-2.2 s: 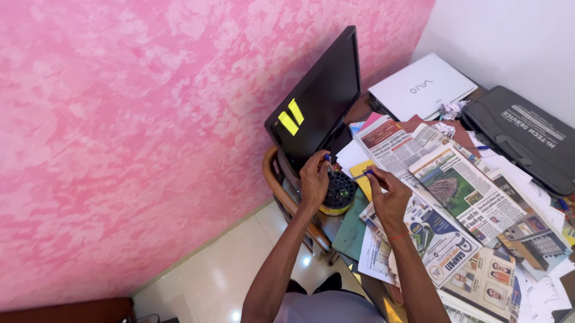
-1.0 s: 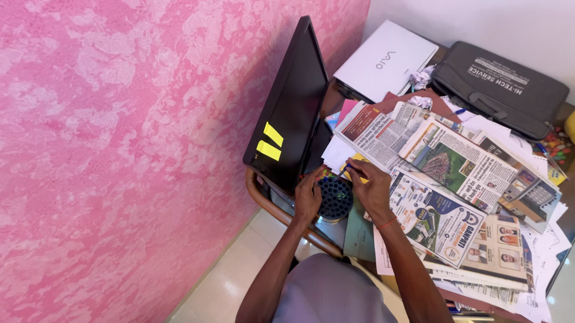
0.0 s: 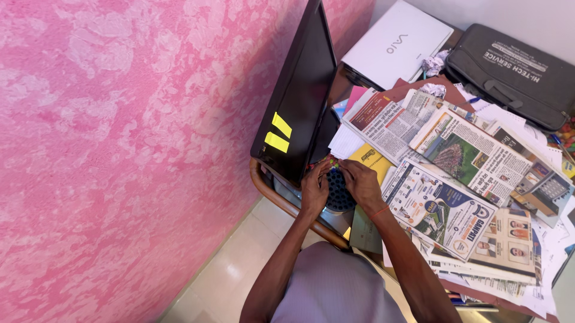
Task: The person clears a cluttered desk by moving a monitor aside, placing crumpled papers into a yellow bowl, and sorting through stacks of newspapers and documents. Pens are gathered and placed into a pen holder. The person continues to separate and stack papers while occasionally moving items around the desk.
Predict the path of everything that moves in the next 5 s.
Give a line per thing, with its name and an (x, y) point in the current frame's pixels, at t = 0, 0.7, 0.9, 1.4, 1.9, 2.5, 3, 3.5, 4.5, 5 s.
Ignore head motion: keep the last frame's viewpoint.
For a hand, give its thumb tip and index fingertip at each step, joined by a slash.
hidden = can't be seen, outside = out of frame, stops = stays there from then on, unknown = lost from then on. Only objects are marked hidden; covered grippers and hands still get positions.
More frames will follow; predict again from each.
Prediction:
blue-capped ballpoint pen: hidden hidden (392, 225) hidden hidden hidden (460, 317) (329, 213) (317, 167) (323, 170)
white pen with blue cap: hidden (470, 319) (470, 319) (470, 319) (473, 315) outside outside (400, 222) (349, 169) (349, 170)
left hand: (325, 179)/(328, 160) (347, 185)/(355, 169) (400, 219)/(412, 211) (443, 309)/(444, 309) (450, 314)/(448, 308) (443, 315)/(444, 308) (462, 320)/(461, 315) (314, 207)/(314, 201) (314, 162)/(319, 144) (319, 164)/(323, 145)
right hand: (341, 169)/(341, 162) (361, 193)/(368, 178) (413, 235)/(419, 229) outside/(482, 317) outside/(470, 318) outside outside (395, 224)/(410, 193) (351, 172)/(347, 159) (348, 173)/(348, 163)

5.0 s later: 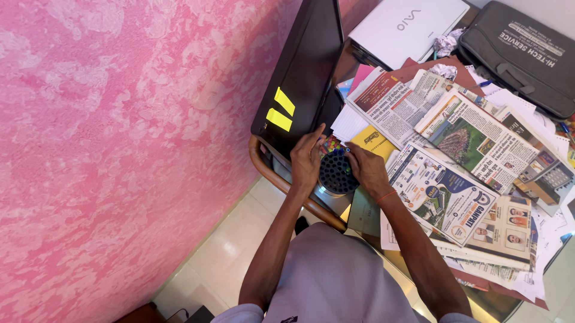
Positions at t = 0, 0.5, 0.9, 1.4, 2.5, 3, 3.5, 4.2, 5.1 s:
blue-capped ballpoint pen: (321, 150) (326, 152) (327, 153) (328, 152) (333, 154) stops
left hand: (317, 143)/(323, 123) (319, 146)/(327, 127) (319, 148)/(328, 130) (320, 150)/(330, 133) (325, 160)/(335, 145) (332, 166)/(328, 139) (408, 209)/(421, 195) (438, 289)/(436, 290) (376, 209)/(377, 206)
right hand: (347, 154)/(347, 144) (347, 154)/(351, 150) (347, 153)/(350, 150) (346, 156)/(349, 152) (347, 156)/(350, 152) (348, 165)/(353, 148) (414, 226)/(421, 218) (474, 301)/(476, 300) (424, 221)/(420, 210)

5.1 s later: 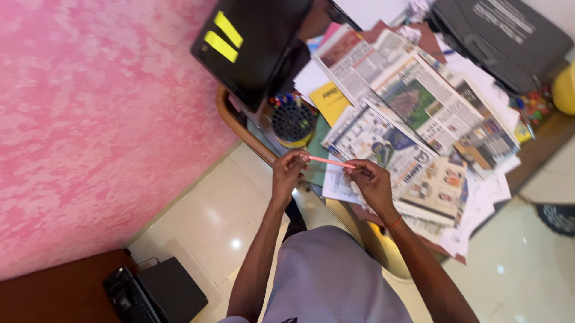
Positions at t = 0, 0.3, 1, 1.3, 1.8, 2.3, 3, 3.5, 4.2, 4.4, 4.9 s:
orange pen: (331, 162) (302, 141) (305, 99) (310, 95) (301, 101) (300, 105) (301, 106) (292, 104) (280, 102) stops
left hand: (305, 158)/(307, 157) (298, 139)/(297, 136) (279, 127)/(278, 124) (279, 128)/(277, 125) (279, 128)/(278, 124) (277, 128)/(277, 126) (294, 149)/(289, 127) (304, 143)/(301, 126) (385, 209)/(381, 197) (403, 220)/(398, 210) (430, 197)/(421, 184)
right hand: (348, 172)/(347, 163) (303, 150)/(299, 129) (296, 90)/(293, 75) (306, 85)/(306, 67) (293, 92)/(295, 82) (293, 99)/(289, 92) (289, 101)/(293, 100) (313, 109)/(314, 105) (413, 214)/(411, 208) (436, 236)/(434, 227) (459, 205)/(455, 195)

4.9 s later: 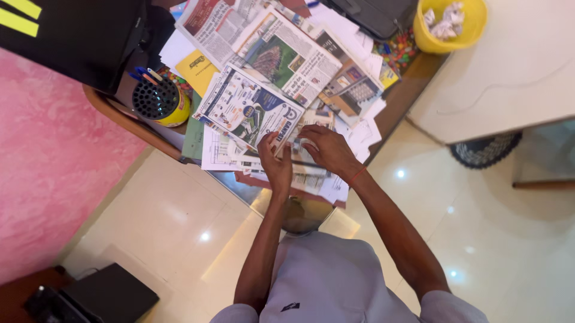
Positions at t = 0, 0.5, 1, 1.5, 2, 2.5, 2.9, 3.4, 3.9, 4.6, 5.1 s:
folded newspaper with green aerial photo: (286, 58) (286, 58) (283, 44) (289, 43) (303, 55) (303, 59) (299, 78) (305, 63) (316, 73) (314, 59) (327, 29)
folded newspaper with blue Ganpati ad: (250, 109) (250, 109) (250, 109) (250, 109) (250, 109) (250, 109) (250, 109) (250, 109) (250, 109) (257, 92) (274, 105)
left hand: (287, 145)/(276, 134) (296, 112)/(281, 102) (327, 78)/(308, 70) (330, 70)/(313, 59) (329, 73)/(313, 82) (330, 83)/(317, 84) (322, 95)/(312, 98) (361, 72)/(364, 71) (324, 93)/(314, 97) (259, 116)/(247, 122) (279, 136)/(276, 137)
right hand: (306, 147)/(302, 138) (317, 100)/(312, 89) (342, 56)/(332, 42) (333, 43)/(328, 28) (351, 60)/(345, 59) (363, 7)/outside (359, 8)/outside (342, 42)/(331, 32) (345, 45)/(331, 42) (340, 59)/(336, 51) (348, 38)/(341, 35)

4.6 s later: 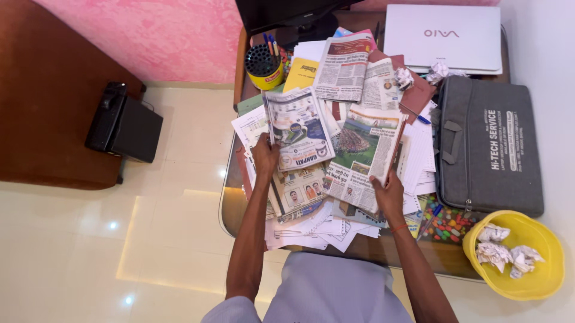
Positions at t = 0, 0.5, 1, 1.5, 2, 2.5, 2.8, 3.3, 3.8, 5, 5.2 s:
folded newspaper with green aerial photo: (364, 157) (400, 151) (366, 143) (367, 132) (364, 125) (299, 165) (298, 168) (301, 167) (304, 167) (279, 149) (279, 150)
folded newspaper with blue Ganpati ad: (298, 128) (293, 148) (290, 165) (279, 164) (302, 168) (264, 157) hidden hidden hidden hidden hidden
folded newspaper with Existing Brands ad: (373, 197) (373, 197) (373, 197) (373, 197) (373, 197) (373, 197) (373, 197) (368, 186) (380, 181) (315, 175) (312, 177)
left hand: (279, 143)/(270, 136) (269, 167)/(270, 165) (262, 171)/(263, 174) (251, 172)/(249, 166) (273, 176)/(273, 173) (285, 181)/(276, 174) (285, 181)/(273, 170) (285, 181)/(275, 170) (281, 178)/(276, 170) (283, 170)/(282, 164) (290, 172)/(286, 165)
right hand: (371, 178)/(378, 170) (398, 174)/(398, 166) (382, 154)/(390, 144) (390, 143)/(394, 131) (361, 153)/(363, 140) (320, 172)/(326, 156) (325, 170)/(329, 151) (381, 198)/(408, 184) (415, 174)/(424, 162) (350, 163)/(352, 158) (342, 166)/(346, 163)

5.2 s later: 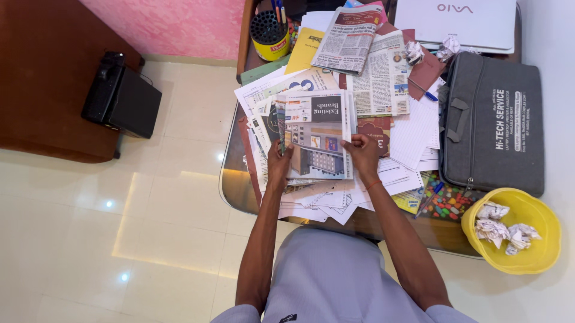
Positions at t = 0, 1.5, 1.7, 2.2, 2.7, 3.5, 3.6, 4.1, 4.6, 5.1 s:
folded newspaper with Existing Brands ad: (317, 135) (295, 104) (291, 110) hidden hidden hidden hidden hidden hidden hidden
folded newspaper with dark red ad: (347, 40) (341, 33) (340, 33) (304, 131) (340, 131) (335, 123) (334, 124) (335, 130) (340, 128) (340, 127)
left hand: (291, 145)/(287, 139) (286, 150)/(286, 145) (281, 145)/(286, 144) (288, 151)/(282, 140) (306, 137)/(309, 129) (315, 149)/(311, 140) (314, 150)/(310, 142) (303, 150)/(297, 147) (315, 159)/(291, 148) (321, 153)/(291, 143)
right hand: (343, 142)/(347, 139) (363, 63)/(369, 49) (362, 92)/(366, 75) (329, 166)/(338, 144) (361, 154)/(359, 145) (422, 152)/(426, 147) (437, 154)/(449, 146) (436, 158)/(449, 146) (445, 156)/(452, 150) (444, 156)/(450, 151)

